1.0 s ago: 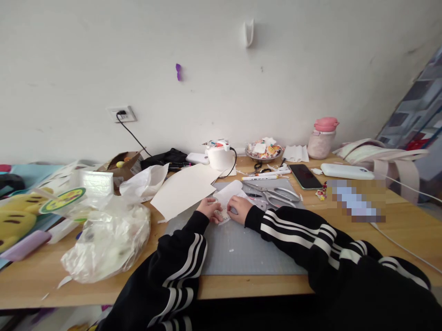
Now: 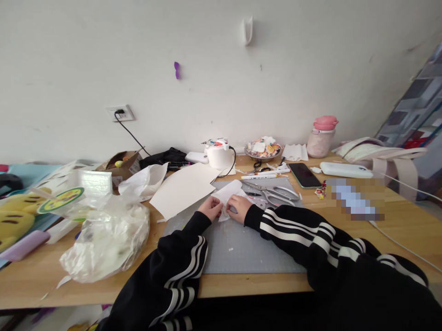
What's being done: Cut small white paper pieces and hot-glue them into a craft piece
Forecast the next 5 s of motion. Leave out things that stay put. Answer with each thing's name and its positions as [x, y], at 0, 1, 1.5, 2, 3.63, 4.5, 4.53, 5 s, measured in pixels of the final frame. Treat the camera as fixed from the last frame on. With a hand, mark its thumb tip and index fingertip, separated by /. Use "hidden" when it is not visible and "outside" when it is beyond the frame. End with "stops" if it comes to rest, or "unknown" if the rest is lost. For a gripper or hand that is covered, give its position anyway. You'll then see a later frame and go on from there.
small white patterned paper craft piece: [223, 212] [217, 197] [223, 202] [224, 202] [222, 203] [225, 204] [225, 204] [223, 199]
left hand: [225, 205]/[218, 203] [216, 198]/[212, 192] [222, 199]/[221, 190] [220, 199]/[220, 189] [209, 191]/[209, 186] [224, 200]/[229, 191] [224, 199]/[228, 191] [219, 196]/[222, 188]
right hand: [228, 211]/[227, 211] [218, 208]/[222, 212] [226, 195]/[219, 206] [228, 195]/[226, 202] unknown

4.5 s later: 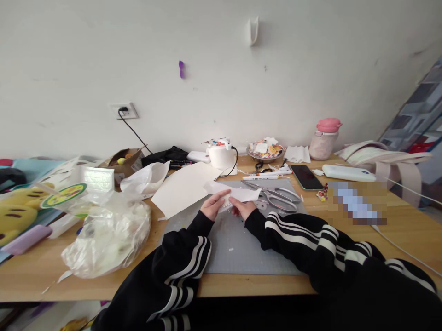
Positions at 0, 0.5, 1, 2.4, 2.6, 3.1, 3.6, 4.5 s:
large white-handled scissors: [276, 196] [276, 196] [276, 196] [279, 184] [269, 192] [248, 209] [242, 217] [240, 215]
thin white paper sheet: [235, 193] [237, 192] [232, 192] [232, 197] [232, 196] [223, 189] [210, 179] [219, 182]
small white patterned paper craft piece: [226, 204] [224, 199] [221, 197] [223, 196] [223, 196] [215, 192] [200, 189] [209, 193]
left hand: [225, 199]/[229, 191] [220, 196]/[224, 188] [219, 196]/[223, 191] [223, 199]/[221, 190] [221, 199]/[221, 189] [215, 192]/[212, 185] [202, 189]/[197, 179] [212, 190]/[207, 181]
right hand: [227, 198]/[230, 204] [227, 199]/[228, 195] [240, 199]/[240, 200] [280, 185]/[271, 195] [281, 195]/[257, 200] [268, 209]/[248, 221] [261, 226]/[244, 229] [257, 233]/[244, 229]

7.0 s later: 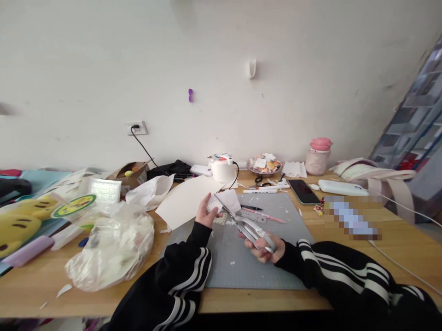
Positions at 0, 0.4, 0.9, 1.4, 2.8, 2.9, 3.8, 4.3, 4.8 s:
right hand: [256, 248]/[243, 238] [256, 251]/[242, 238] [259, 231]/[242, 239] [255, 248]/[242, 237] [253, 254]/[240, 237] [253, 254]/[240, 237] [256, 244]/[241, 237] [254, 255]/[242, 238] [253, 255]/[242, 237]

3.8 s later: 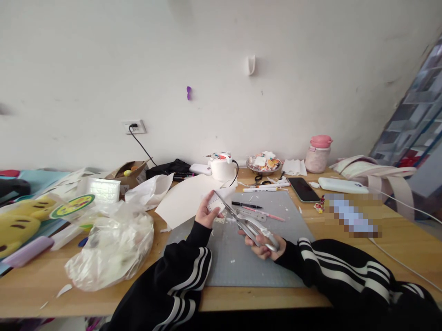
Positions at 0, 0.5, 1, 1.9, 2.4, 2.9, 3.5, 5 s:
left hand: [220, 206]/[213, 190] [219, 205]/[212, 190] [218, 204]/[212, 193] [218, 202]/[214, 196] [217, 202]/[212, 197] [218, 202]/[210, 200] [217, 203]/[213, 196] [214, 204]/[212, 191]
right hand: [256, 242]/[241, 235] [253, 253]/[241, 236] [252, 253]/[241, 235] [253, 254]/[242, 235] [252, 253]/[241, 235] [252, 245]/[242, 236] [253, 245]/[241, 234] [255, 236]/[242, 235]

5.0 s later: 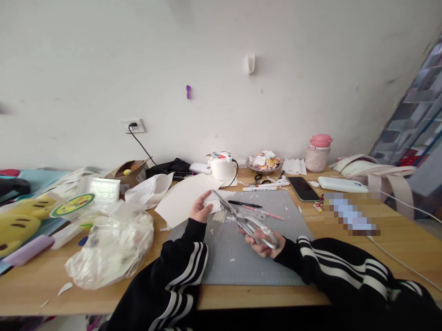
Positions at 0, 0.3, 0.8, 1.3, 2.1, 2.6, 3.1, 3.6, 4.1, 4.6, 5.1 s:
large white-handled scissors: [245, 222] [246, 222] [245, 222] [245, 222] [244, 227] [243, 229] [243, 231] [242, 231] stops
thin white paper sheet: [222, 198] [225, 197] [227, 198] [226, 198] [219, 202] [219, 203] [219, 204] [221, 205] [226, 206] [230, 208] [230, 209]
small white patterned paper craft piece: [213, 204] [214, 205] [214, 205] [213, 206] [207, 211] [206, 213] [204, 216] [206, 218] [207, 219] [209, 221] [209, 222]
left hand: [214, 204]/[212, 190] [214, 205]/[213, 190] [215, 205]/[212, 190] [215, 206]/[213, 189] [206, 211]/[215, 191] [206, 213]/[216, 193] [204, 215]/[215, 194] [206, 217]/[218, 196] [208, 219]/[220, 197] [209, 221]/[221, 201] [209, 221]/[222, 201]
right hand: [255, 235]/[242, 234] [254, 239]/[241, 234] [253, 245]/[240, 234] [254, 248]/[241, 235] [261, 236]/[241, 240] [257, 251]/[240, 241] [263, 243]/[240, 243] [258, 253]/[238, 243] [258, 253]/[238, 245] [258, 262]/[238, 245] [257, 265]/[239, 245]

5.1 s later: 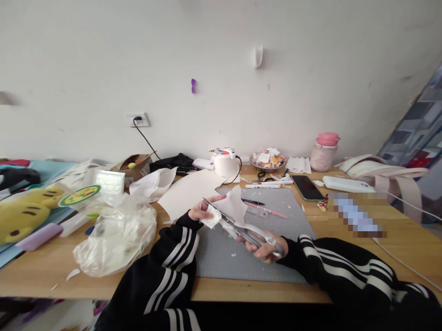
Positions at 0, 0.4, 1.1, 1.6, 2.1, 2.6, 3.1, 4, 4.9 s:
large white-handled scissors: [243, 231] [243, 230] [243, 230] [243, 230] [244, 231] [254, 215] [255, 213] [261, 215] [270, 205]
small white patterned paper craft piece: [211, 217] [211, 217] [212, 217] [214, 221] [211, 206] [209, 194] [214, 199] [244, 232] [253, 220]
right hand: [259, 262]/[240, 242] [258, 261]/[239, 241] [258, 260]/[240, 241] [261, 247]/[241, 241] [256, 260]/[240, 241] [262, 219]/[248, 223] [263, 215]/[248, 223] [252, 231]/[251, 222] [260, 218]/[264, 211]

